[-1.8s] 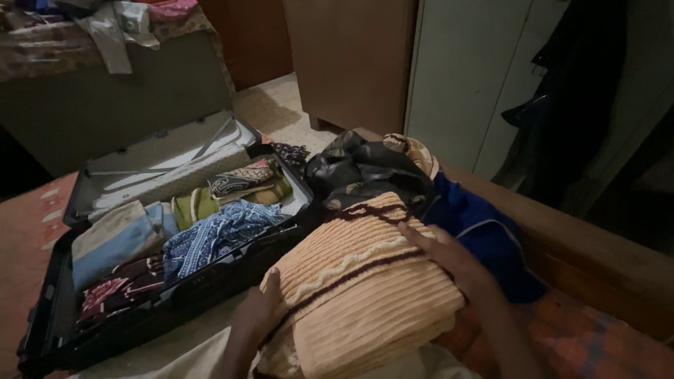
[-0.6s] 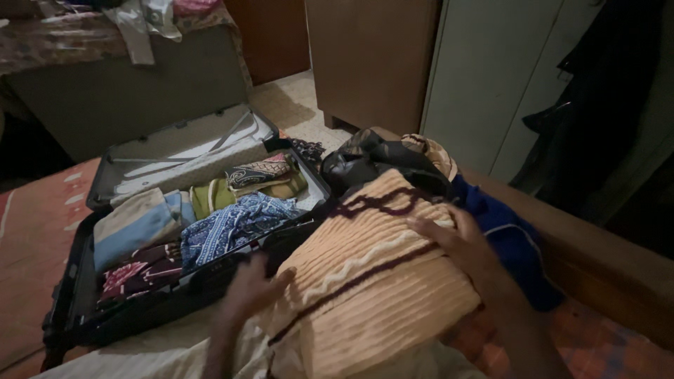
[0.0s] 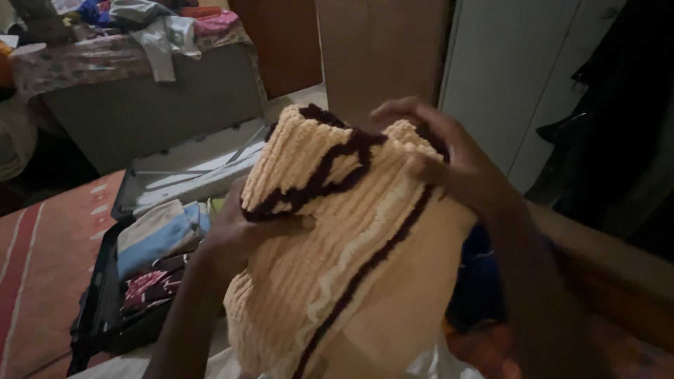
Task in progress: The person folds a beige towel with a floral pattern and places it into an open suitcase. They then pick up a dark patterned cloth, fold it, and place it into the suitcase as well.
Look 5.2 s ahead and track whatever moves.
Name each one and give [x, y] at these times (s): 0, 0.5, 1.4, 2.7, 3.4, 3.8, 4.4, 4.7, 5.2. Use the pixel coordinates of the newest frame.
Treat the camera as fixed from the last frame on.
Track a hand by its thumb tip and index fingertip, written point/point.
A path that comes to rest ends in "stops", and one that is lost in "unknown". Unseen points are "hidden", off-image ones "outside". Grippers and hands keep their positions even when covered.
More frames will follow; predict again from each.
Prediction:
beige ribbed towel with dark brown trim: [342, 237] [306, 228] [246, 202] [289, 214] [289, 214] [298, 228] stops
left hand: [309, 227]/[305, 183] [255, 180]/[254, 172] [225, 149]/[192, 163] [299, 215]/[263, 216] [308, 226]/[289, 205] [292, 194]/[284, 178] [290, 204]/[279, 183] stops
right hand: [411, 158]/[381, 119] [409, 198]/[355, 195] [288, 194]/[251, 192] [326, 227]/[326, 209] [289, 191]/[308, 176] [298, 199]/[314, 184] [287, 196]/[288, 181] [289, 196]/[289, 184] [293, 204]/[297, 187]

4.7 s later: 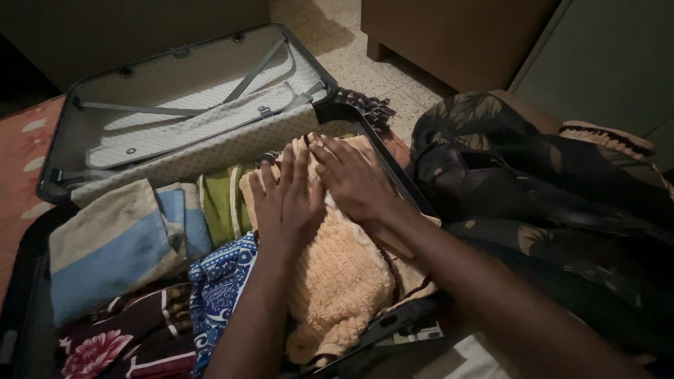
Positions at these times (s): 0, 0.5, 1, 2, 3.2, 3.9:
beige ribbed towel with dark brown trim: [337, 242] [337, 241] [336, 229] [343, 219] [336, 218] [318, 341]
dark woven cloth with pastel checks: [365, 109] [365, 109] [365, 109] [365, 109] [419, 83] [501, 81]
left hand: [319, 183]/[301, 149] [318, 182]/[302, 149] [318, 177]/[297, 149] [340, 173]/[304, 148] [323, 175]/[290, 147] [418, 156]/[375, 147]
right hand: [317, 172]/[315, 146] [324, 188]/[329, 154] [330, 269]/[338, 190] [379, 159]/[386, 161] [431, 73]/[447, 73] outside/[542, 16]

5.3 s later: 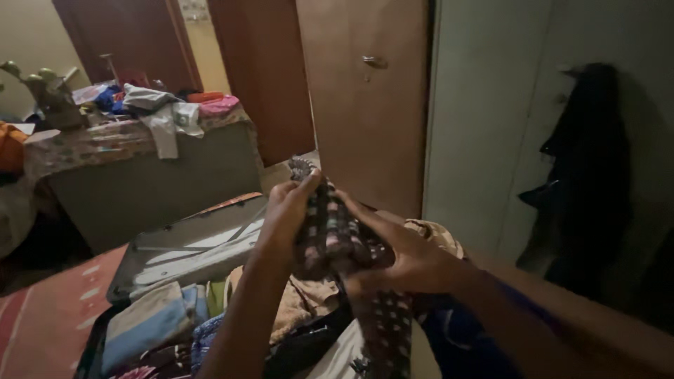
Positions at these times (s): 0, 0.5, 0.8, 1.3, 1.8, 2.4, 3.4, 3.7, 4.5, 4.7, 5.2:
dark woven cloth with pastel checks: [342, 247] [401, 278] [420, 296] [422, 224] [382, 324] [366, 342] [382, 358] [388, 357] [380, 359] [390, 356] [364, 378]
left hand: [318, 172]/[325, 192] [399, 273]/[361, 194] [350, 267]/[336, 240] [253, 156]/[224, 169] [274, 221]/[259, 217] outside/[390, 375] outside outside outside/[317, 367] outside/[283, 363] outside/[311, 363]
right hand: [353, 280]/[338, 196] [391, 197]/[379, 195] [466, 145]/[448, 131] [661, 10]/outside [501, 139]/[505, 137] outside [401, 352]/[407, 351] [405, 378]/[416, 364] outside/[489, 339] outside/[528, 346] outside/[449, 371]

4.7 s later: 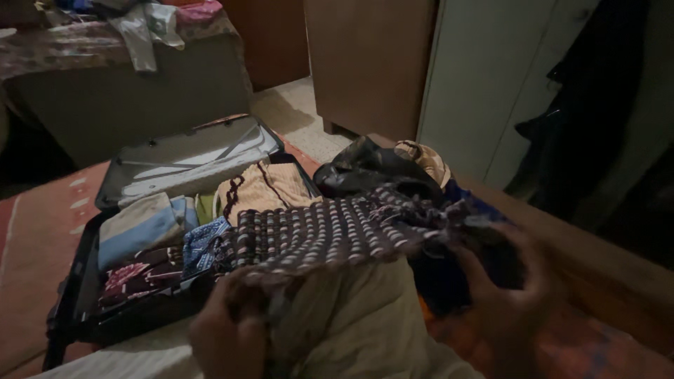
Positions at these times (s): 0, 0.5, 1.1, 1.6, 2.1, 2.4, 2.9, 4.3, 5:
dark woven cloth with pastel checks: [332, 237] [317, 267] [311, 272] [309, 279] [289, 281] [302, 274] [304, 275] [325, 281] [322, 300]
left hand: [253, 292]/[251, 269] [290, 341]/[279, 275] [336, 326]/[348, 295] [280, 360]/[304, 344] [253, 322]/[211, 261] [291, 299]/[242, 242] [276, 302]/[261, 274] [251, 285]/[228, 273] [235, 338]/[206, 332]
right hand: [428, 296]/[459, 241] [387, 290]/[397, 271] [358, 336]/[354, 255] [370, 343]/[353, 266] [345, 274]/[364, 258] [331, 277]/[350, 253] [381, 285]/[397, 253] [356, 200]/[393, 158] [401, 267]/[407, 239]

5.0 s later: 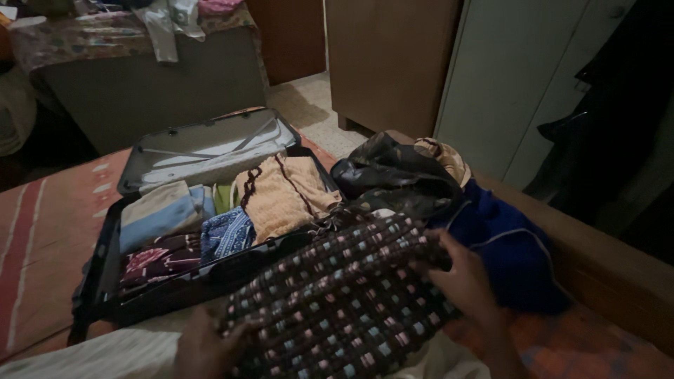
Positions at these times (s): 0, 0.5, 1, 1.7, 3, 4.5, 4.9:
dark woven cloth with pastel checks: [337, 295] [341, 284] [338, 280] [300, 277] [314, 238] [275, 255] [300, 261]
left hand: [249, 327]/[220, 320] [282, 279]/[260, 252] [316, 284]/[308, 278] [211, 252]/[182, 239] [292, 262]/[282, 219] [132, 254]/[116, 228] [149, 256]/[140, 222]
right hand: [421, 266]/[428, 238] [403, 255]/[397, 242] [340, 335]/[341, 272] [369, 259]/[375, 239] [300, 299]/[293, 288] [342, 264]/[357, 240] [382, 234]/[410, 203]

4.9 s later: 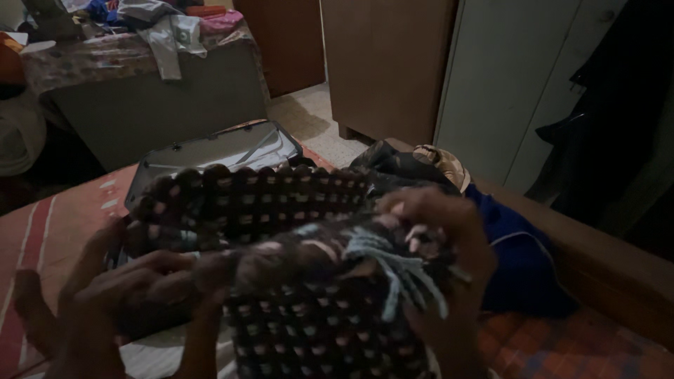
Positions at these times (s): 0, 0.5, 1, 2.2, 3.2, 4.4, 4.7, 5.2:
dark woven cloth with pastel checks: [300, 263] [271, 218] [241, 269] [248, 271] [331, 275] [327, 302] [330, 298] [319, 240]
left hand: [159, 263]/[151, 231] [162, 289]/[146, 256] [169, 267]/[152, 251] [227, 312]/[214, 295] [193, 305]/[136, 282] [294, 275]/[271, 256] [276, 285]/[244, 267] [360, 353]/[335, 309]
right hand: [374, 234]/[400, 204] [304, 118]/[310, 91] [328, 335]/[328, 291] [321, 331]/[317, 270] [448, 204]/[472, 180] [326, 273]/[339, 241] [332, 268]/[343, 248] [411, 224]/[420, 216]

